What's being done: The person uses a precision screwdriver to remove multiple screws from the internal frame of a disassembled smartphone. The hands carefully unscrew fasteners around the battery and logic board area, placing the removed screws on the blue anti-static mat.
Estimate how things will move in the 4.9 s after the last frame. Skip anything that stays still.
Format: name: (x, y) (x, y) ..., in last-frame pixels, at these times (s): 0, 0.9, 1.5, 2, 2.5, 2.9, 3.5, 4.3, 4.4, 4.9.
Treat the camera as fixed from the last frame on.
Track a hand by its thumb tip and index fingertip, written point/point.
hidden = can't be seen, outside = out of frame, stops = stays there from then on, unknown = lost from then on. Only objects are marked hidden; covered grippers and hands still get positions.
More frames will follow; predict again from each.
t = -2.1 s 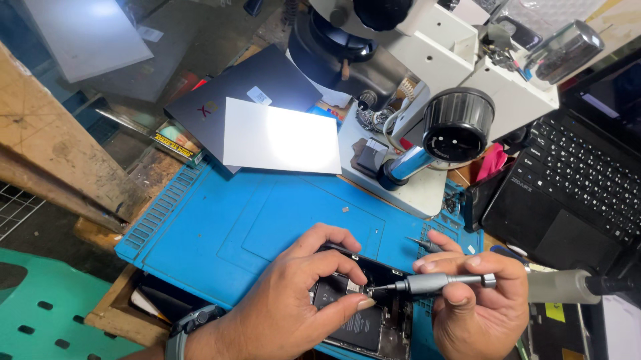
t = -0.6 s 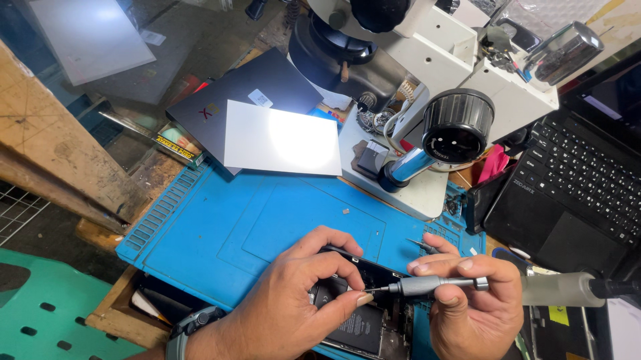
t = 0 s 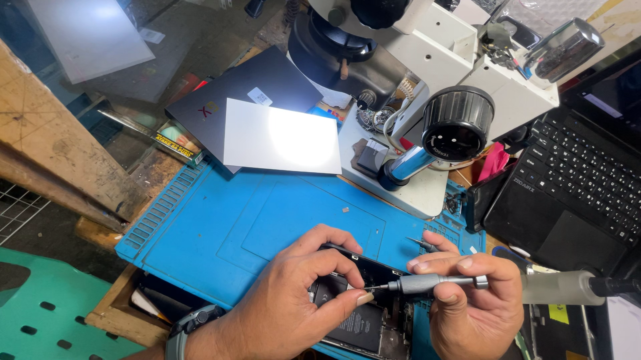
silver precision screwdriver: (423, 284) (455, 317) (415, 309) (415, 316) (414, 322) (415, 332) (415, 307) (442, 323) (455, 326) (504, 338)
disassembled black smartphone: (363, 310) (372, 300) (371, 304) (366, 308) (366, 311) (366, 312) (367, 305) (367, 302) (366, 302) (366, 309)
left hand: (360, 300)/(353, 292) (346, 284)/(358, 272) (333, 271)/(346, 265) (341, 273)/(355, 262) (339, 280)/(355, 268) (340, 285)/(355, 275) (340, 268)/(344, 246) (338, 268)/(345, 254) (338, 269)/(345, 255) (331, 290)/(350, 278)
right hand: (446, 283)/(463, 269) (461, 329)/(505, 299) (414, 321)/(441, 300) (415, 331)/(444, 310) (418, 339)/(446, 317) (420, 344)/(443, 329) (417, 319)/(450, 304) (463, 331)/(490, 316) (478, 332)/(505, 318) (537, 347)/(567, 333)

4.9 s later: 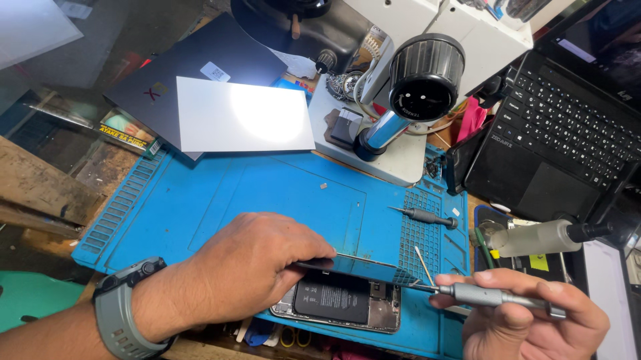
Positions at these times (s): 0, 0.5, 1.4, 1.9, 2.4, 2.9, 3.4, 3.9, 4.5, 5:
silver precision screwdriver: (486, 297) (511, 321) (414, 272) (392, 266) (390, 270) (414, 275) (418, 254) (412, 251) stops
disassembled black smartphone: (346, 286) (350, 287) (344, 272) (337, 264) stops
left hand: (308, 271)/(326, 257) (308, 269)/(330, 256) (320, 248)/(340, 215) (318, 241)/(333, 212) (319, 240)/(331, 216) (313, 242)/(339, 222) (301, 253)/(344, 246) stops
right hand: (517, 303)/(546, 285) (550, 308)/(509, 295) (423, 281)/(452, 254) (396, 277)/(419, 250) (391, 281)/(413, 255) (429, 281)/(459, 256) (434, 264)/(463, 234) (426, 260)/(455, 236) stops

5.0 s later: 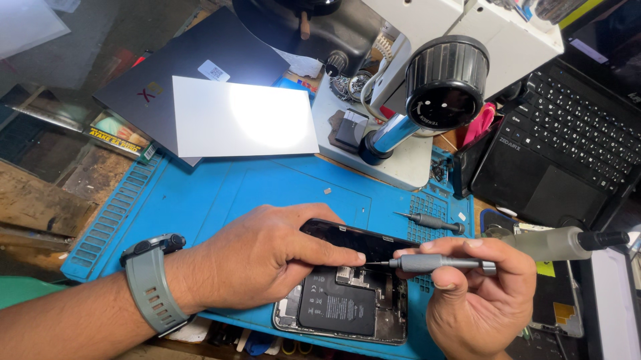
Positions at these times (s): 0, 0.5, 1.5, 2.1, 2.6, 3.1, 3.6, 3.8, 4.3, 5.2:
silver precision screwdriver: (428, 263) (430, 265) (437, 266) (437, 267) (438, 267) (436, 269) (435, 269) (435, 269) (432, 286) (404, 282)
left hand: (313, 267)/(361, 261) (313, 266)/(361, 260) (315, 265)/(371, 259) (314, 265)/(371, 259) (314, 265)/(370, 259) (317, 264)/(373, 253) (315, 264)/(373, 255) (315, 264)/(372, 255) (328, 256)/(377, 199) (329, 248)/(351, 212)
right hand: (441, 274)/(470, 248) (447, 278)/(478, 249) (451, 283)/(487, 260) (453, 283)/(487, 260) (453, 284)/(489, 261) (451, 286)/(485, 262) (452, 286)/(487, 263) (452, 286)/(488, 263) (442, 301)/(476, 273) (404, 297)/(432, 264)

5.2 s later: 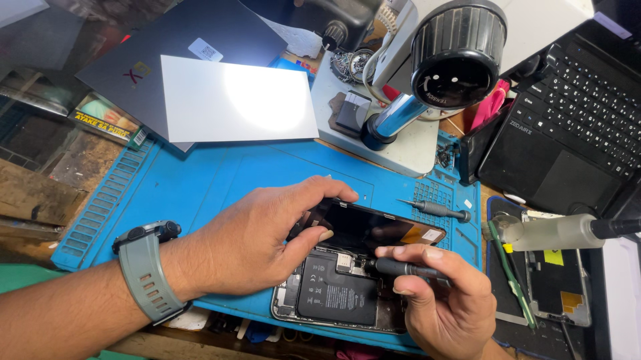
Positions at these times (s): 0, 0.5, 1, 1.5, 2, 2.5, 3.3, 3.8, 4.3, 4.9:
left hand: (324, 235)/(348, 197) (323, 236)/(346, 197) (322, 237)/(348, 201) (323, 277)/(324, 257) (326, 282)/(317, 261) (325, 280)/(318, 262) (330, 283)/(317, 259) (327, 281)/(322, 259) (323, 276)/(326, 262) (323, 273)/(324, 264)
right hand: (403, 284)/(432, 251) (398, 282)/(430, 251) (409, 286)/(442, 253) (425, 272)/(450, 239) (411, 270)/(439, 237) (412, 273)/(441, 236) (413, 275)/(439, 241) (412, 274)/(440, 238) stops

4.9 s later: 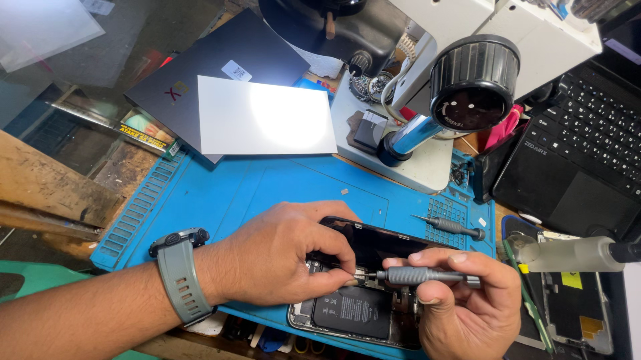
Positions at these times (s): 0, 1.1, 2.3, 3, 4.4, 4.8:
silver precision screwdriver: (415, 275) (423, 282) (417, 291) (415, 290) (406, 283) (451, 313)
left hand: (345, 281)/(345, 272) (342, 285)/(347, 264) (342, 261)/(381, 211) (341, 260)/(382, 211) (342, 259)/(381, 215) (347, 257)/(383, 223)
right hand: (427, 286)/(457, 255) (437, 295)/(470, 268) (420, 310)/(453, 274) (415, 309)/(446, 271) (402, 301)/(429, 258) (437, 308)/(503, 272)

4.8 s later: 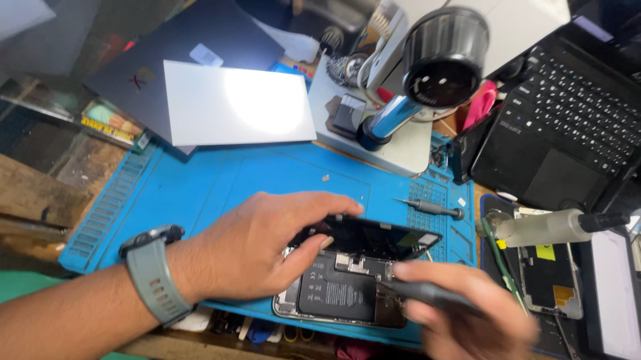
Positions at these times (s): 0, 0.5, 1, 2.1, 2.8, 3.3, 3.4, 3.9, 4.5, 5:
silver precision screwdriver: (426, 293) (427, 182) (395, 197) (505, 260) (490, 240) (493, 247) (488, 247) (423, 273) (412, 278) (410, 283)
disassembled black smartphone: (351, 268) (366, 288) (356, 282) (362, 297) (363, 291) (360, 300) (358, 292) (349, 289) stops
left hand: (323, 245)/(357, 209) (319, 309)/(349, 283) (321, 307)/(340, 280) (327, 285)/(339, 279) (329, 316)/(351, 294) (328, 288)/(341, 284) (322, 280)/(338, 273) (343, 290)/(336, 266) (343, 290)/(334, 275) (340, 285)/(332, 275)
right hand: (414, 289)/(473, 248) (422, 193)/(456, 157) (387, 210)/(412, 179) (508, 276)/(576, 249) (491, 257)/(549, 234) (499, 258)/(553, 235) (491, 265)/(545, 239) (426, 288)/(480, 251) (415, 293)/(469, 263) (411, 300)/(466, 271)

